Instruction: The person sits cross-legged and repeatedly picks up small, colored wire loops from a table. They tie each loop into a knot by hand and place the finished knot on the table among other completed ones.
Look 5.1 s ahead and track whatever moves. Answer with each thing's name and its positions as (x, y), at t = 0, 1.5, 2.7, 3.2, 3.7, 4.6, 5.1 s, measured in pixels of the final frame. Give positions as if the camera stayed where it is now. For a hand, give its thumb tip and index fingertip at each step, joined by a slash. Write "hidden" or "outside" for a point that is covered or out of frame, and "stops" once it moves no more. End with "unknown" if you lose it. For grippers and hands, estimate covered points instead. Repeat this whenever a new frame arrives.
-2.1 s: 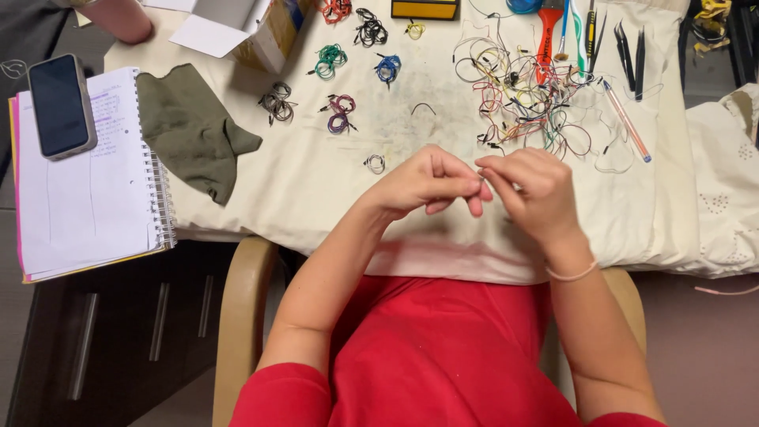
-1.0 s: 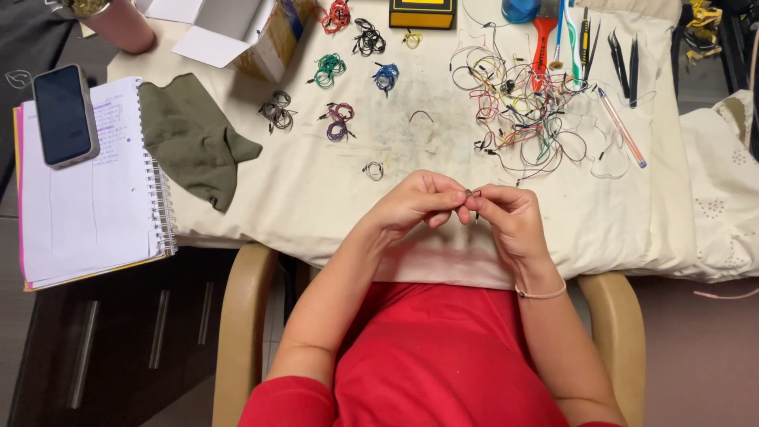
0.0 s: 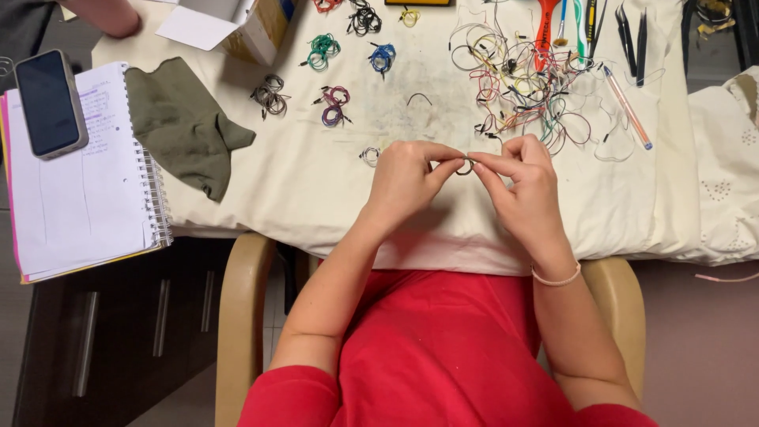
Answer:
gray-brown jumper wire: (464, 165) (467, 162) (473, 170) (439, 177) (277, 100) hidden hidden
gray jumper wire: hidden hidden hidden hidden hidden (538, 71) (526, 41)
left hand: (455, 161)/(465, 155) (460, 158)/(463, 152) (462, 163)/(466, 160) (428, 178)/(431, 173) (273, 92)/(277, 96) (396, 104)/(384, 82) (398, 124)/(388, 105)
right hand: (480, 164)/(472, 156) (476, 166)/(480, 163) (466, 179)/(474, 169) (451, 175)/(442, 179) (441, 173)/(427, 170) (550, 67)/(543, 58) (532, 36)/(529, 39)

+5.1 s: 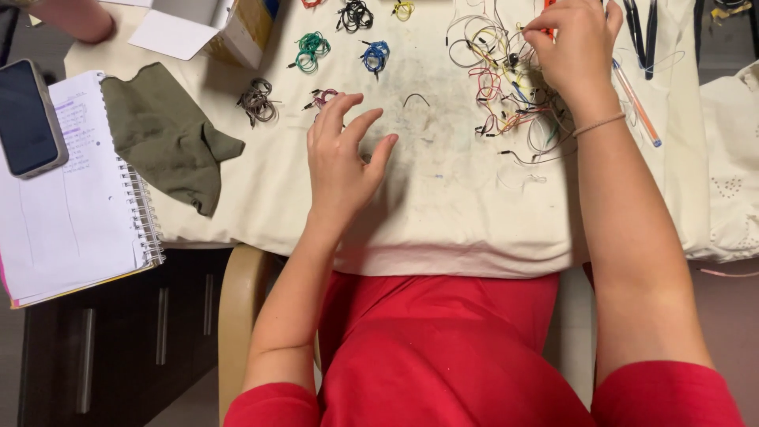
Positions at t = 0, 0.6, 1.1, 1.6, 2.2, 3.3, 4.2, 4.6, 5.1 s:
gray jumper wire: (524, 36) (574, 29) (506, 69) (475, 116) (501, 196) (463, 196) (479, 223) (477, 214) (474, 204)
left hand: (391, 136)/(379, 115) (517, 63)/(504, 7) (466, 113)/(477, 122) (450, 134)/(457, 155) (489, 222)/(499, 236) (466, 188)/(477, 186) (477, 229)/(477, 235) (469, 209)/(470, 223) (469, 207)/(474, 193)
right hand: (530, 30)/(527, 33) outside (559, 43)/(550, 42) (512, 116)/(505, 109) (505, 173)/(495, 168) (474, 205)/(471, 202) (483, 216)/(485, 214) (486, 204)/(490, 207) (487, 187)/(491, 186)

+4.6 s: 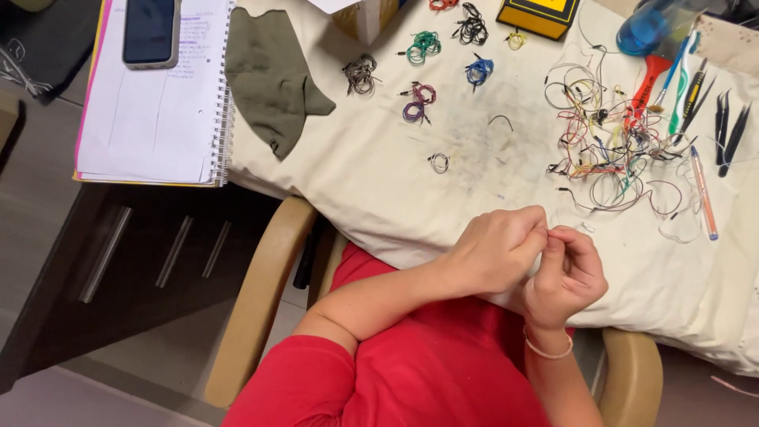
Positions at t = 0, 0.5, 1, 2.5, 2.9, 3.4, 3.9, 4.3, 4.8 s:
gray jumper wire: (545, 236) (545, 226) (542, 214) (528, 222) (533, 224) (501, 227) (358, 85) hidden hidden
left hand: (544, 226)/(536, 241) (543, 226)/(550, 215) (529, 209)/(536, 208) (522, 222)/(530, 219) (521, 221)/(531, 217) (499, 211)/(506, 212) (351, 86)/(353, 82) (360, 77)/(354, 65) (564, 159)/(569, 141)
right hand: (551, 231)/(554, 235) (561, 215)/(565, 214) (551, 209)/(558, 197) (539, 211)/(550, 204) (536, 220)/(535, 216) (509, 231)/(496, 226) (483, 240)/(470, 231) (618, 220)/(623, 203) (623, 206)/(623, 208)

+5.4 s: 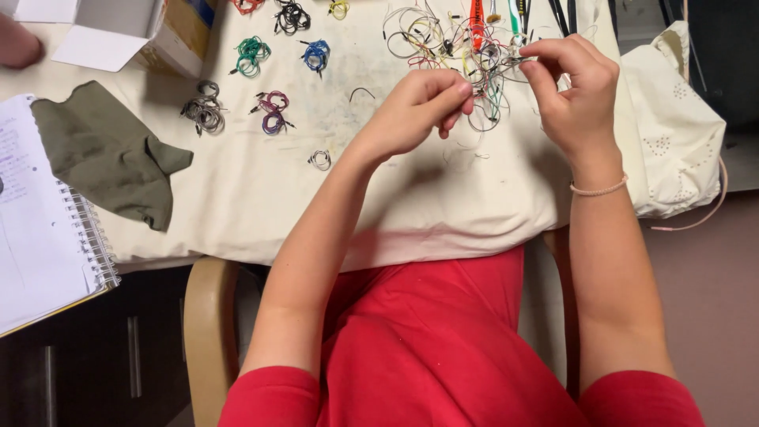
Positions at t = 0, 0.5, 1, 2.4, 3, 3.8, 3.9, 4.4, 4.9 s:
dark brown jumper wire: (496, 71) (411, 43) (451, 130) (441, 152) (440, 184) (429, 182) (431, 185) (433, 172) (412, 163)
left hand: (470, 83)/(468, 115) (350, 73)/(395, 71) (367, 91)/(375, 94) (411, 185)/(429, 194) (432, 209)/(436, 214) (428, 203)/(434, 205) (427, 203)/(431, 202) (423, 186)/(425, 182) (418, 169)/(411, 171)
right hand: (527, 59)/(522, 58) (508, 53)/(497, 71) (568, 178)/(543, 177) (484, 97)/(467, 112) (447, 162)/(442, 161) (437, 189)/(436, 166) (437, 188)/(442, 162) (428, 189)/(447, 166) (424, 167)/(412, 157)

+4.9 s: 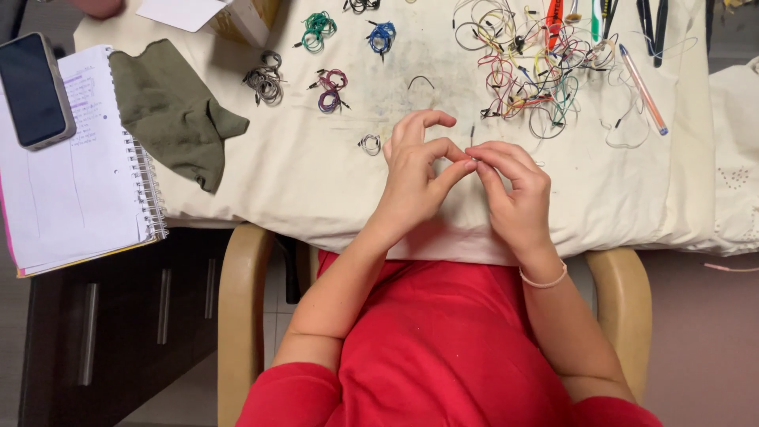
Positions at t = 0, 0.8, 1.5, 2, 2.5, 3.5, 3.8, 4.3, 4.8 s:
dark brown jumper wire: (471, 154) (468, 168) (471, 150) (471, 163) (471, 172) (290, 89) (254, 82) hidden hidden
left hand: (477, 161)/(469, 162) (468, 158)/(462, 164) (475, 158)/(471, 160) (466, 160)/(463, 163) (463, 167)/(456, 167) (291, 95)/(292, 97) (236, 80)/(244, 84) (247, 75)/(248, 69) (495, 70)/(491, 27)
right hand: (482, 160)/(471, 148) (471, 164)/(472, 166) (486, 149)/(478, 140) (478, 165)/(497, 146) (480, 186)/(483, 153) (438, 162)/(417, 155) (445, 176)/(432, 177) (498, 124)/(506, 116) (600, 44)/(605, 45)

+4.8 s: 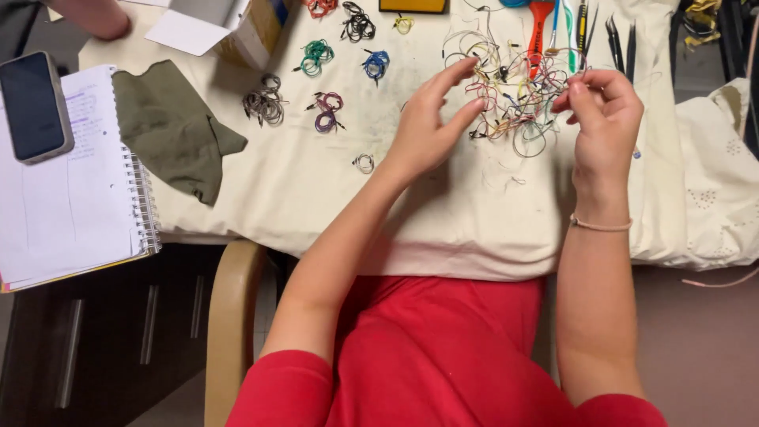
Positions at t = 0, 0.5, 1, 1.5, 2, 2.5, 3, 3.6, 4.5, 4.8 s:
purple jumper wire: (567, 85) (546, 89) (534, 142) (460, 177) (461, 191) (483, 220) (462, 217) (466, 213) (457, 187) (461, 189)
left hand: (478, 105)/(474, 67) (518, 92)/(517, 103) (461, 193)/(460, 219) (439, 155)/(451, 133) (458, 219)/(476, 205) (470, 245)/(477, 246) (459, 211)/(458, 237) (466, 215)/(467, 210) (454, 188)/(454, 183) (455, 191)/(456, 186)
right hand: (572, 84)/(576, 85) (571, 97)/(567, 97) (618, 91)/(610, 92) (506, 226)/(498, 225) (491, 172)/(486, 168) (498, 195)/(495, 193) (466, 223)/(463, 208) (472, 203)/(470, 199) (464, 180)/(471, 163) (461, 197)/(460, 184)

